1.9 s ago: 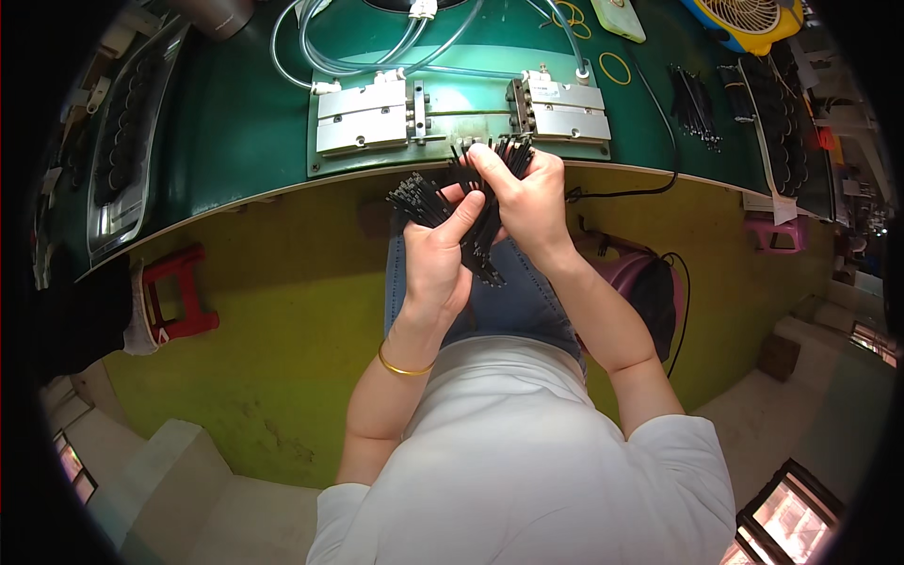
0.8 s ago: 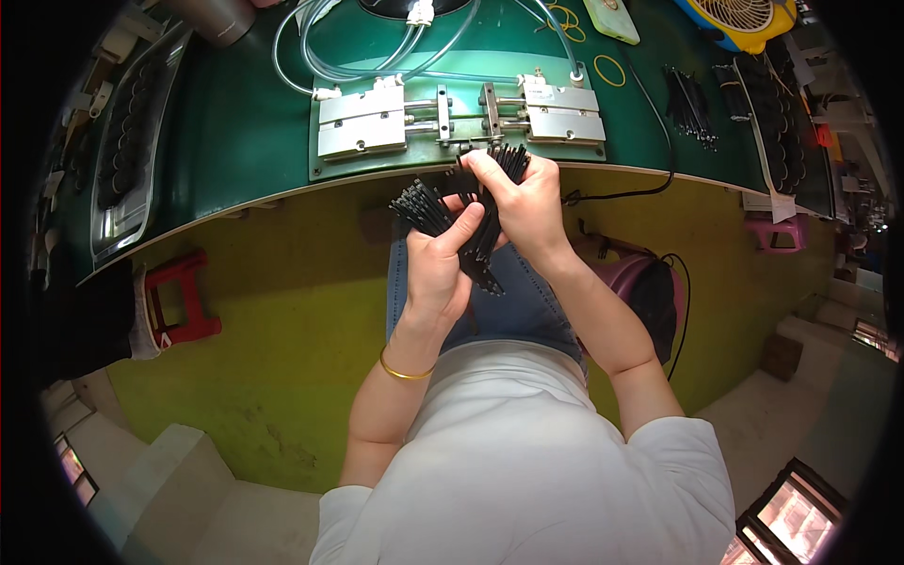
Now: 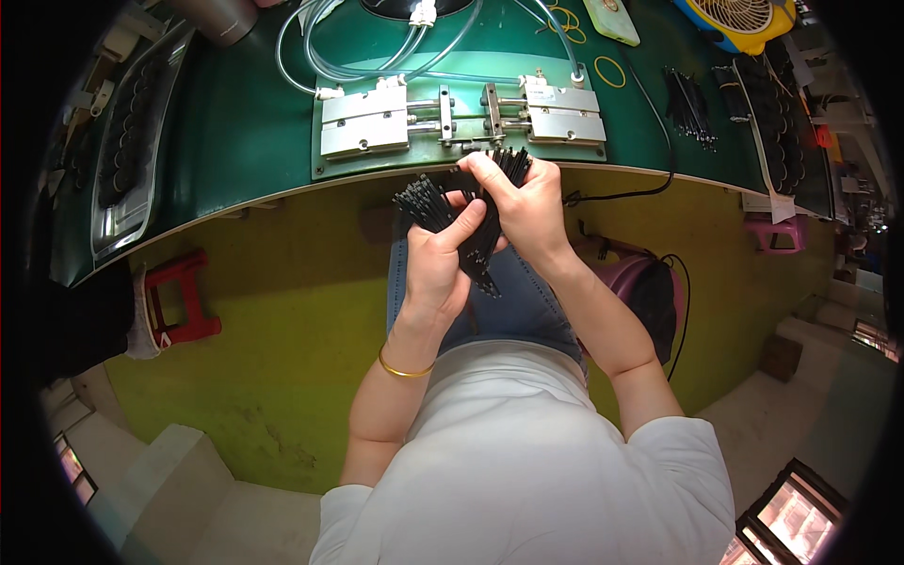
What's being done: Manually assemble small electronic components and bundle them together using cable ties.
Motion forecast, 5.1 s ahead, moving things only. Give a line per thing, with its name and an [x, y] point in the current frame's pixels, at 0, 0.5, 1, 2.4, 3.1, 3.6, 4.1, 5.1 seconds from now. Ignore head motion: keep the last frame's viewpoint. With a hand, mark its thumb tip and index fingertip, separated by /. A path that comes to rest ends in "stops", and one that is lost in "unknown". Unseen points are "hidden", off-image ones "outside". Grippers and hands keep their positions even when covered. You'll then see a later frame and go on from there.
bundle of black wires: [432, 210] [434, 207] [433, 208] [443, 391] [434, 383] [406, 353] [406, 355] [432, 363]
bundle of black wires: [506, 174] [508, 167] [506, 168] [554, 380] [546, 368] [545, 369] [547, 378] [542, 353]
left hand: [478, 203]/[478, 199] [474, 196]/[478, 193] [474, 195]/[476, 192] [488, 346]/[495, 344] [483, 332]/[487, 335] [487, 338]/[475, 334] [487, 346]/[475, 341] [475, 337]/[477, 325]
right hand: [474, 159]/[469, 177] [476, 153]/[469, 167] [473, 161]/[467, 171] [519, 385]/[521, 387] [505, 381]/[510, 380] [508, 358]/[512, 372] [510, 368]/[511, 383] [504, 340]/[510, 356]

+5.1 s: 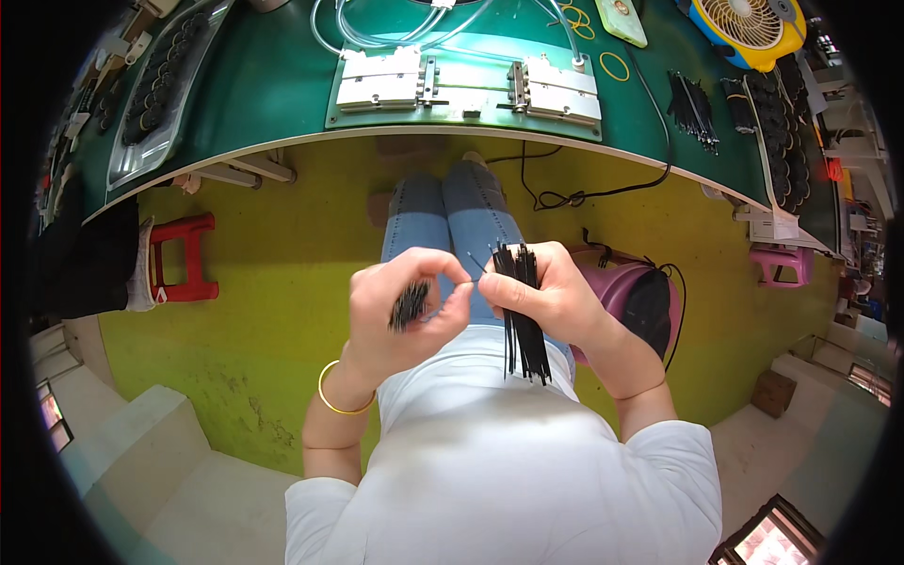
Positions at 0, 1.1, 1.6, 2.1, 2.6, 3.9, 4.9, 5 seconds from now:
bundle of black wires: [408, 304] [383, 311] [386, 304] [454, 306] [434, 342] [394, 298] [454, 286] [459, 288]
bundle of black wires: [521, 309] [524, 332] [524, 331] [512, 328] [520, 326] [526, 322] hidden hidden
left hand: [454, 284]/[457, 270] [466, 294]/[459, 280] [464, 300]/[457, 282] [476, 284]/[497, 268] [457, 303]/[463, 296] [470, 301]/[464, 291] [479, 303]/[487, 308] [481, 302]/[489, 308]
right hand: [483, 289]/[488, 310] [492, 287]/[497, 336] [492, 291]/[498, 334] [477, 309]/[471, 309] [475, 310]/[478, 328] [485, 310]/[485, 324] [526, 209]/[526, 198] [495, 256]/[487, 248]

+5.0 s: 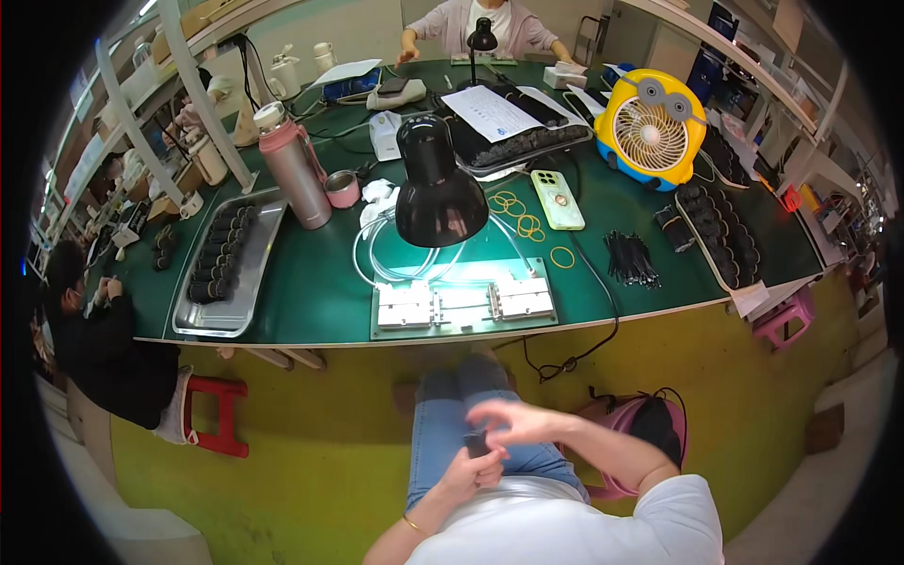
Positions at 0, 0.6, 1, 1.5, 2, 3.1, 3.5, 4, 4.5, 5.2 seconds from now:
bundle of black wires: [476, 446] [491, 452] [482, 446] [462, 379] [456, 363] stops
left hand: [495, 455]/[501, 458] [498, 461]/[502, 454] [498, 453]/[499, 449] [481, 383]/[483, 378] [473, 359]/[477, 355] [477, 360]/[478, 352] stops
right hand: [498, 418]/[493, 414] [469, 399]/[464, 400] [478, 417]/[480, 417] [475, 354]/[471, 361] [473, 329]/[466, 340] [474, 329]/[467, 339] stops

